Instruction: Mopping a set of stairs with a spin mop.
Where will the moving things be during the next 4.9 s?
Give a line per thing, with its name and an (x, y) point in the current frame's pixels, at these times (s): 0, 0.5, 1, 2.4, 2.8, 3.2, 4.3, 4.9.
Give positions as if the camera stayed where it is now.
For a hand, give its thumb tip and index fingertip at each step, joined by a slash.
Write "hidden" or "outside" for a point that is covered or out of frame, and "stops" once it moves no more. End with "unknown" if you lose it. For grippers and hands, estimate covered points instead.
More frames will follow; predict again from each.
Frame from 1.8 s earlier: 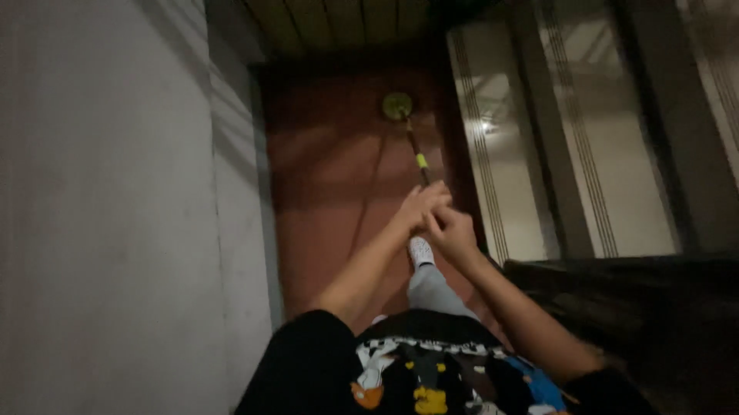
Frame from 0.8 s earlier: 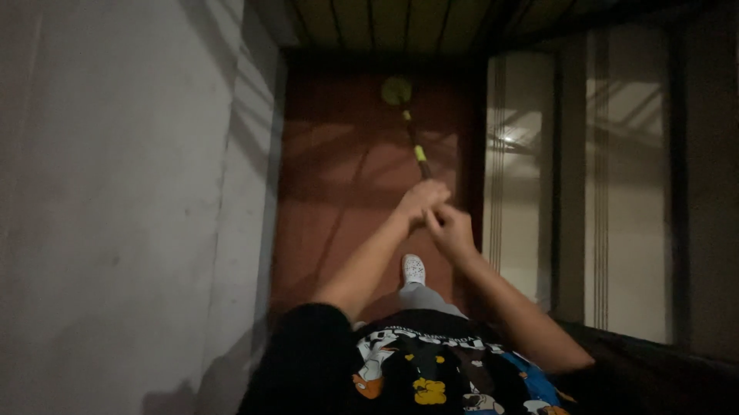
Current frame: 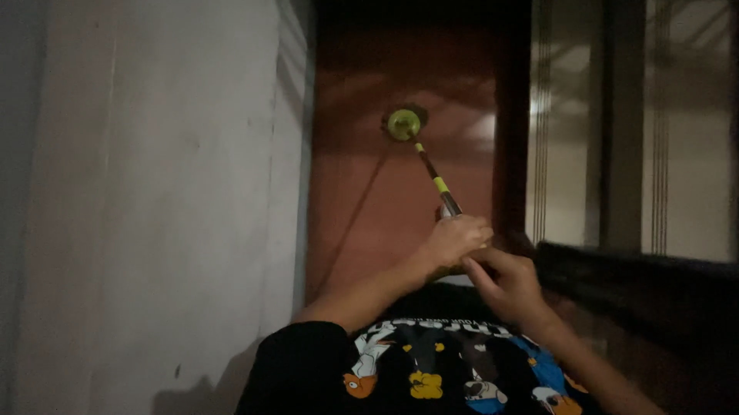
green spin mop: (430, 166) (411, 122) (409, 78) (397, 169) (384, 236) (379, 320) (446, 363) (460, 300)
left hand: (484, 246)/(480, 241) (447, 205)/(444, 198) (436, 145)/(437, 141) (423, 237)/(428, 232) (419, 308)/(414, 300) (419, 390)/(414, 383) outside (489, 382)/(491, 370)
right hand: (466, 260)/(468, 255) (422, 206)/(427, 203) (410, 142)/(415, 140) (396, 260)/(399, 258) (382, 328)/(390, 331) (370, 396)/(380, 396) outside (496, 381)/(491, 379)

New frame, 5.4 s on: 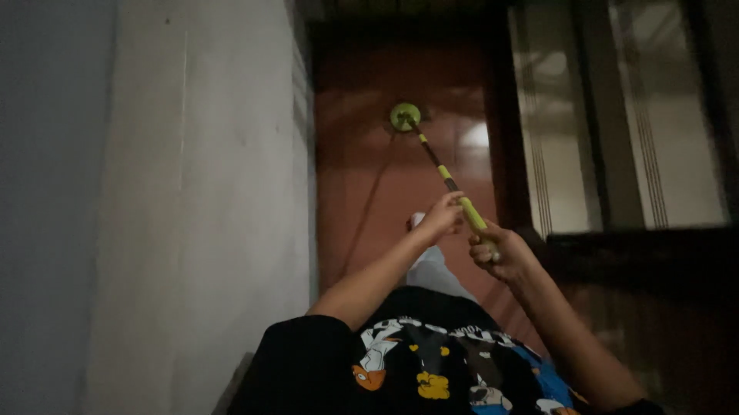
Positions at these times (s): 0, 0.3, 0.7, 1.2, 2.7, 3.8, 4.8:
green spin mop: (436, 160) (424, 147) (388, 99) (394, 100) (605, 111) (641, 110) (621, 105)
left hand: (463, 208)/(467, 197) (461, 183)/(446, 178) (398, 136)/(400, 129) (400, 151)/(402, 127) (580, 174)/(568, 166) (589, 202)/(612, 195) (592, 220)/(645, 206)
right hand: (480, 227)/(470, 219) (462, 205)/(450, 194) (414, 147)/(414, 142) (422, 152)/(425, 138) (665, 231)/(662, 250) outside/(692, 222) (669, 232)/(653, 224)

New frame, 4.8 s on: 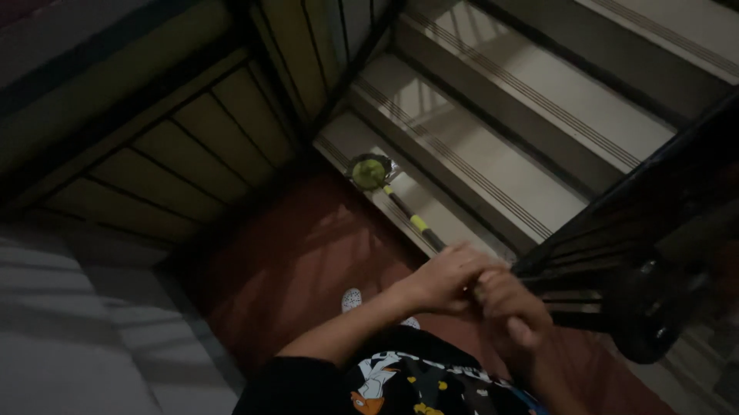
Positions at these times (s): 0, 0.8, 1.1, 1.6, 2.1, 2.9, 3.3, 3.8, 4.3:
green spin mop: (403, 207) (393, 197) (375, 175) (372, 200) (365, 182) (326, 147) (320, 175) (336, 241) (311, 283)
left hand: (468, 296)/(491, 264) (460, 271)/(462, 258) (439, 238)/(437, 229) (441, 273)/(445, 264) (418, 234)/(406, 227) (379, 192)/(366, 184) (383, 220)/(366, 216) (407, 257)/(387, 257) (363, 268)/(350, 269)
right hand: (508, 311)/(495, 308) (463, 285)/(443, 274) (437, 253)/(422, 246) (443, 294)/(424, 287) (424, 268)/(410, 264) (358, 206)/(346, 205) (334, 246)/(325, 245) (402, 324)/(386, 317) (373, 294)/(362, 298)

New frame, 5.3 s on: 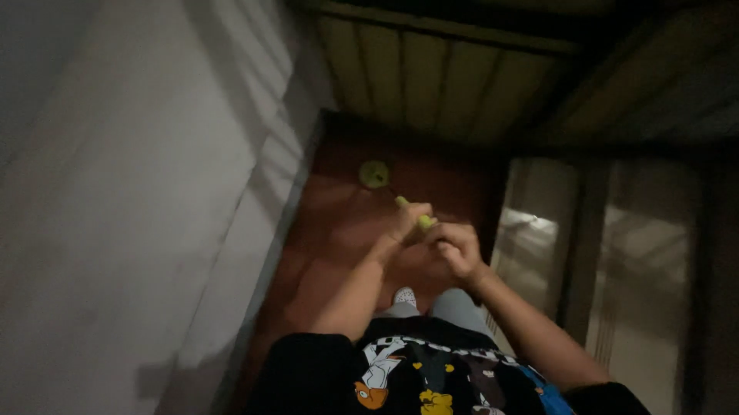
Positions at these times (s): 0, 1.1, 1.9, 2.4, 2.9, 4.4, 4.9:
green spin mop: (396, 197) (350, 351) (328, 338) (363, 354) (358, 356) (379, 363) (383, 341)
left hand: (438, 222)/(428, 225) (410, 347)/(402, 348) (374, 330)/(379, 338) (385, 348)/(385, 348) (405, 361)/(399, 355) (425, 388)/(418, 378) (431, 332)/(427, 332)
right hand: (440, 250)/(431, 245) (422, 386)/(415, 395) (394, 400)/(385, 401) outside (408, 414)/outside (409, 410)/(404, 412) (428, 390)/(418, 383)

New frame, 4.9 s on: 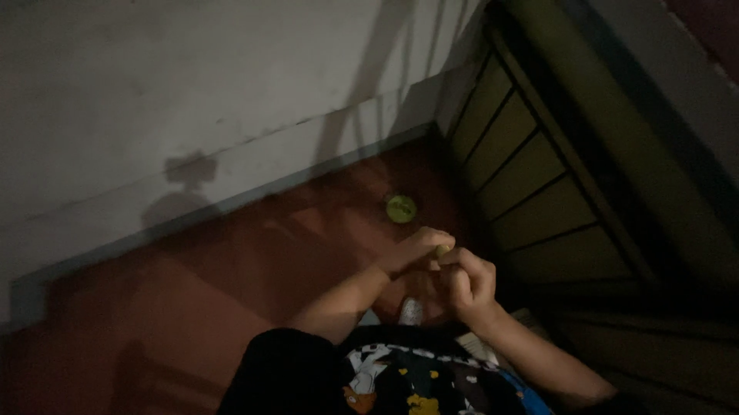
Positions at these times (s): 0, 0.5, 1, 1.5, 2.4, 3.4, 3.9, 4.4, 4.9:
green spin mop: (418, 228) (436, 213) (438, 215) (428, 224) (417, 192) (420, 236) (450, 254) (404, 321) (344, 381)
left hand: (447, 257)/(447, 254) (462, 242)/(441, 244) (459, 244)/(442, 246) (463, 250)/(446, 251) (427, 239)/(426, 232) (415, 292)/(412, 286) (417, 286)/(416, 284) (370, 378)/(374, 355) outside
right hand: (455, 266)/(441, 263) (442, 252)/(435, 252) (446, 262)/(435, 257) (441, 275)/(431, 270) (394, 273)/(390, 264) (370, 302)/(366, 293) (380, 299)/(382, 287) (331, 404)/(330, 393) outside

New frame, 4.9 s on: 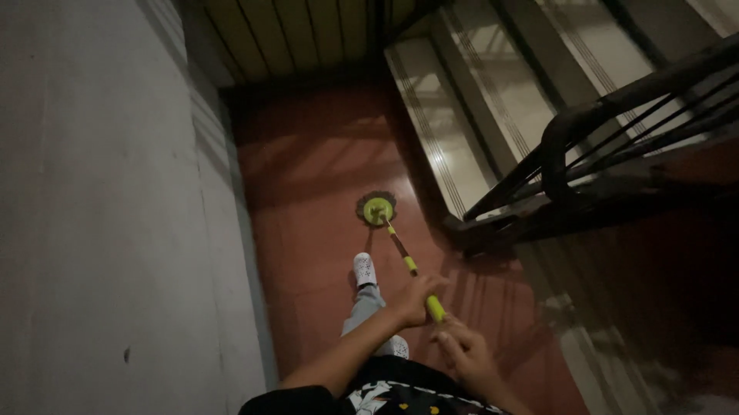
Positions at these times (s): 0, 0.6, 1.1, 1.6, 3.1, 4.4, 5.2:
green spin mop: (403, 251) (405, 159) (406, 184) (418, 276) (404, 218) (396, 154) (397, 118)
left hand: (439, 304)/(443, 282) (412, 216)/(425, 185) (426, 251)/(424, 240) (465, 359)/(460, 349) (432, 291)/(426, 286) (410, 202)/(410, 185) (406, 159)/(404, 145)
right hand: (441, 329)/(431, 338) (413, 203)/(413, 211) (419, 242)/(421, 252) (455, 359)/(450, 363) (413, 281)/(414, 288) (390, 198)/(393, 203) (395, 126)/(394, 124)

